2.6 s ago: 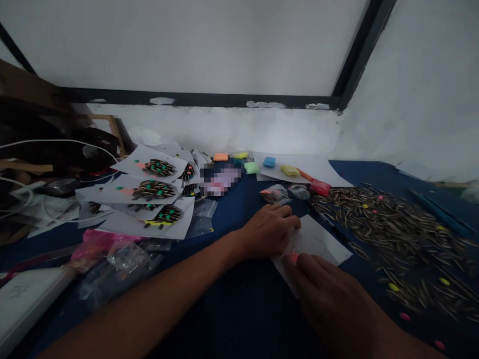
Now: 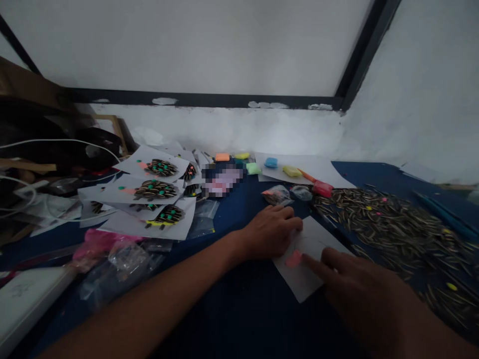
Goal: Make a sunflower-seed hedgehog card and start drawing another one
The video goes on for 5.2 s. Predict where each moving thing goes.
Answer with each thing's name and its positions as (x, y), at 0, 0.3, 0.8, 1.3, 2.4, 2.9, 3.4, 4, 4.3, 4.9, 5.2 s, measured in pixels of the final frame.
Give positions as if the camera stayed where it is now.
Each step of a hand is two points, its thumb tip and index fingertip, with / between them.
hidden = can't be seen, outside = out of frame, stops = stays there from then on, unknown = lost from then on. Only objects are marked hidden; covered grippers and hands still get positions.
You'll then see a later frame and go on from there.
right hand: (339, 276)/(308, 265) (337, 281)/(307, 271) (336, 287)/(302, 269) (340, 287)/(299, 261) (327, 272)/(297, 258) (330, 273)/(293, 248) (330, 275)/(295, 256) (326, 272)/(296, 257) (323, 267)/(296, 248) (326, 268)/(295, 246) (326, 271)/(295, 252)

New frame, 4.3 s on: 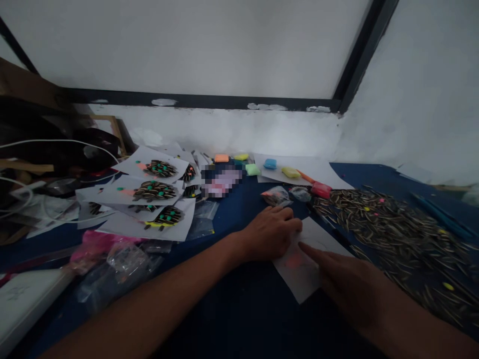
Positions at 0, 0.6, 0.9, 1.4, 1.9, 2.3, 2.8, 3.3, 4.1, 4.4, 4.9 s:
right hand: (322, 268)/(295, 248) (324, 268)/(294, 247) (324, 271)/(294, 253) (336, 286)/(299, 263) (339, 288)/(299, 264) (334, 281)/(300, 258) (330, 281)/(292, 259) (319, 281)/(286, 261) (314, 278)/(285, 259) (317, 280)/(286, 260) (320, 278)/(289, 259)

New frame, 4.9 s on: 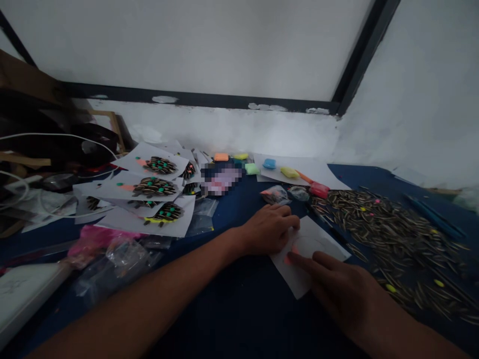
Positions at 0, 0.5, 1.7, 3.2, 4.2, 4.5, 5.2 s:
right hand: (317, 275)/(287, 256) (314, 278)/(282, 259) (322, 283)/(284, 264) (326, 276)/(290, 252) (318, 269)/(291, 252) (328, 273)/(293, 253) (323, 279)/(292, 264)

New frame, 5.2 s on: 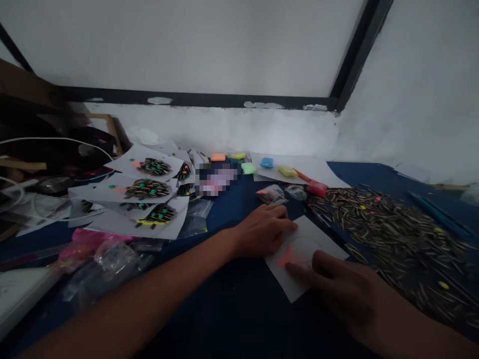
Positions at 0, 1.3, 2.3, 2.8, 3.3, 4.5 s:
right hand: (319, 282)/(286, 266) (326, 279)/(294, 268) (325, 275)/(290, 256) (315, 266)/(286, 249) (317, 266)/(288, 248) (326, 275)/(293, 264)

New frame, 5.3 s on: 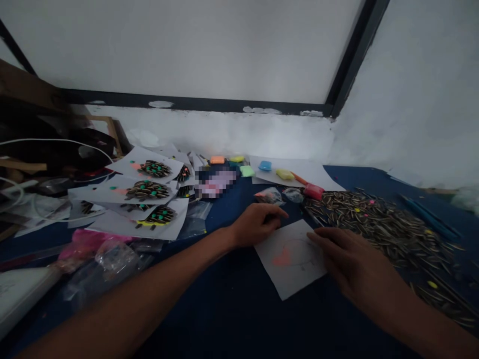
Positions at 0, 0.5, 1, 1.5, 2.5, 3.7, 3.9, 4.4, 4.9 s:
small clear plastic bag of orange clay: (269, 196) (269, 196) (269, 196) (269, 196) (272, 196) (281, 197) (284, 197) (309, 203) (303, 215)
left hand: (278, 220)/(289, 220) (273, 236)/(270, 232) (271, 236)/(271, 234) (265, 233)/(271, 236) (279, 219)/(282, 216) (281, 189)/(283, 193) (277, 192)/(281, 189) (306, 208)/(307, 210) (301, 218)/(299, 220)
right hand: (325, 250)/(306, 235) (327, 249)/(309, 234) (327, 249)/(309, 237) (329, 249)/(310, 239) (326, 244)/(331, 255) (288, 201)/(295, 206) (289, 201)/(301, 210) (311, 214)/(309, 218) (317, 211)/(317, 220)

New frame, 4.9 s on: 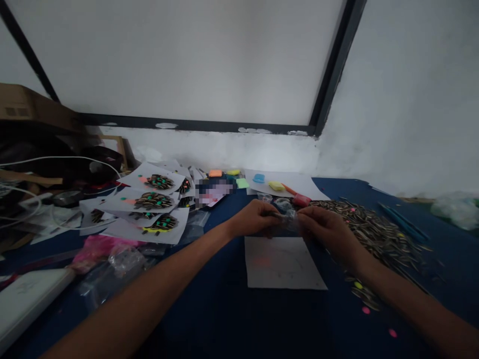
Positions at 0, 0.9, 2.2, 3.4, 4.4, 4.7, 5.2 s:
left hand: (285, 222)/(285, 224) (285, 218)/(284, 214) (280, 229)/(287, 213) (281, 215)/(281, 210) (281, 213)/(277, 215) (279, 205)/(277, 210) (277, 207)/(273, 216)
right hand: (297, 214)/(299, 223) (299, 222)/(308, 222) (294, 224)/(284, 219) (295, 219)/(290, 212) (290, 227)/(283, 219) (292, 222)/(286, 211) (292, 222)/(287, 219)

